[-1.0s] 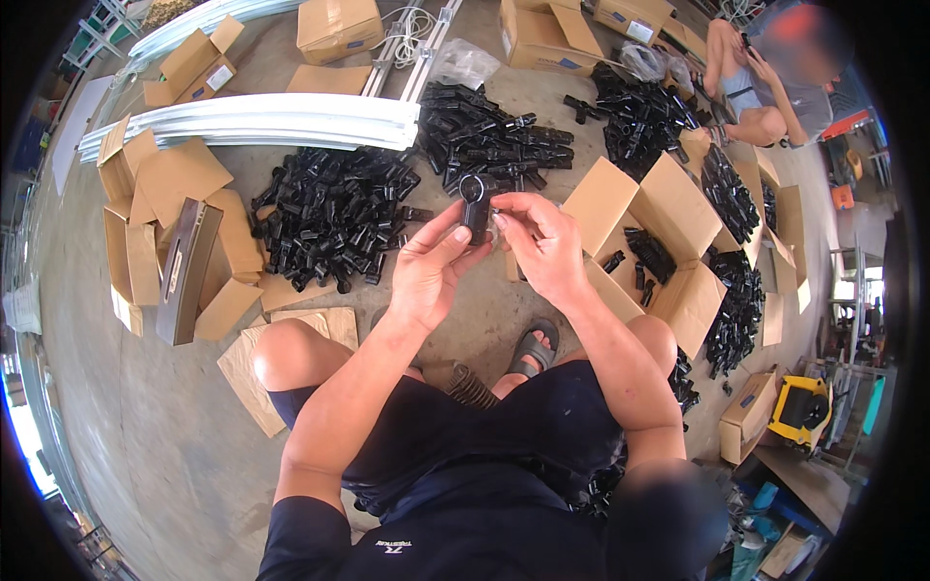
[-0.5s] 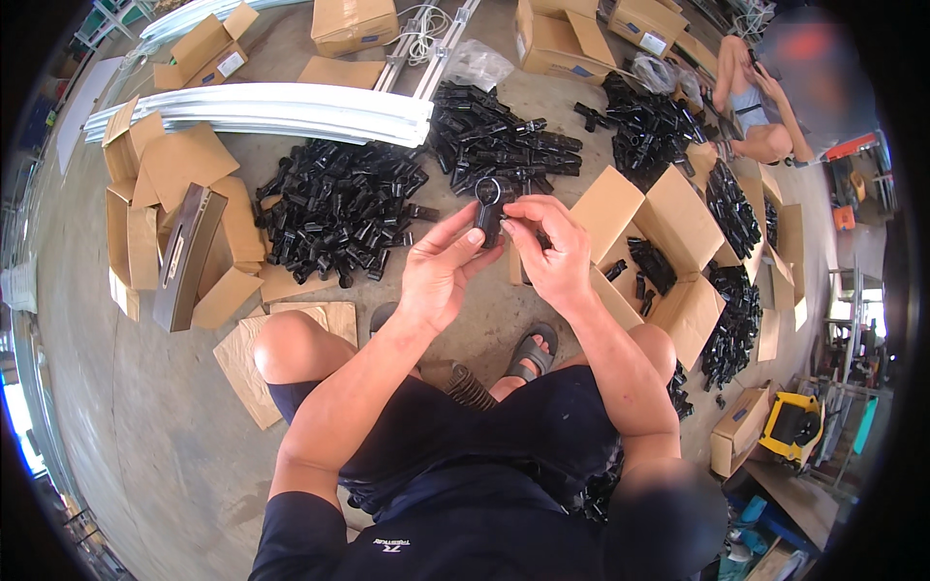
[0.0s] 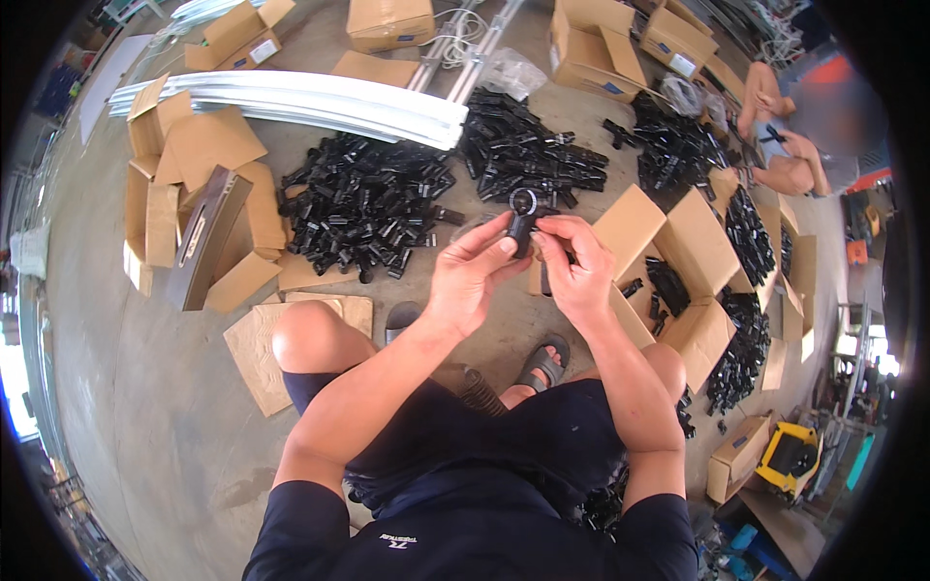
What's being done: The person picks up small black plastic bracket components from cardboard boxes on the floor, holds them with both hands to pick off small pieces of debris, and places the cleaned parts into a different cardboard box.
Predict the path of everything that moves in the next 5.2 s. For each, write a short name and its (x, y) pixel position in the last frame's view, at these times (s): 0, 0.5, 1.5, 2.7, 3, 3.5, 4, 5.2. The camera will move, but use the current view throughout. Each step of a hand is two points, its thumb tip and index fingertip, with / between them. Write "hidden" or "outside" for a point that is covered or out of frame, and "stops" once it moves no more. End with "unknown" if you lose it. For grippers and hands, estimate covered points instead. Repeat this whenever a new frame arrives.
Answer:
black plastic bracket with ring end: (520, 224) (529, 225) (532, 228) (533, 229) stops
left hand: (506, 245)/(508, 217) (514, 246)/(517, 218) (517, 246)/(522, 221) (517, 246)/(521, 222) (518, 246)/(522, 222) (519, 248)/(524, 223) stops
right hand: (541, 235)/(543, 224) (548, 235)/(550, 225) (551, 237)/(553, 228) (551, 237)/(550, 229) (552, 237)/(552, 232) (549, 238)/(557, 229) (554, 237)/(554, 227) (547, 235)/(560, 241)

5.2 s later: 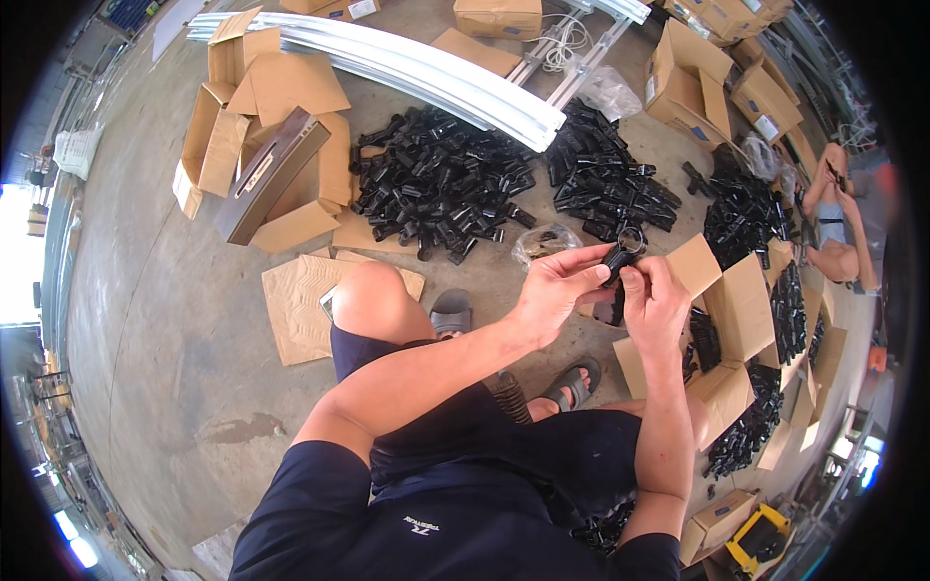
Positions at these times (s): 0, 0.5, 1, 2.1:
left hand: (602, 272)/(611, 250) (601, 271)/(608, 250) (601, 270)/(607, 249) (547, 231)/(546, 226)

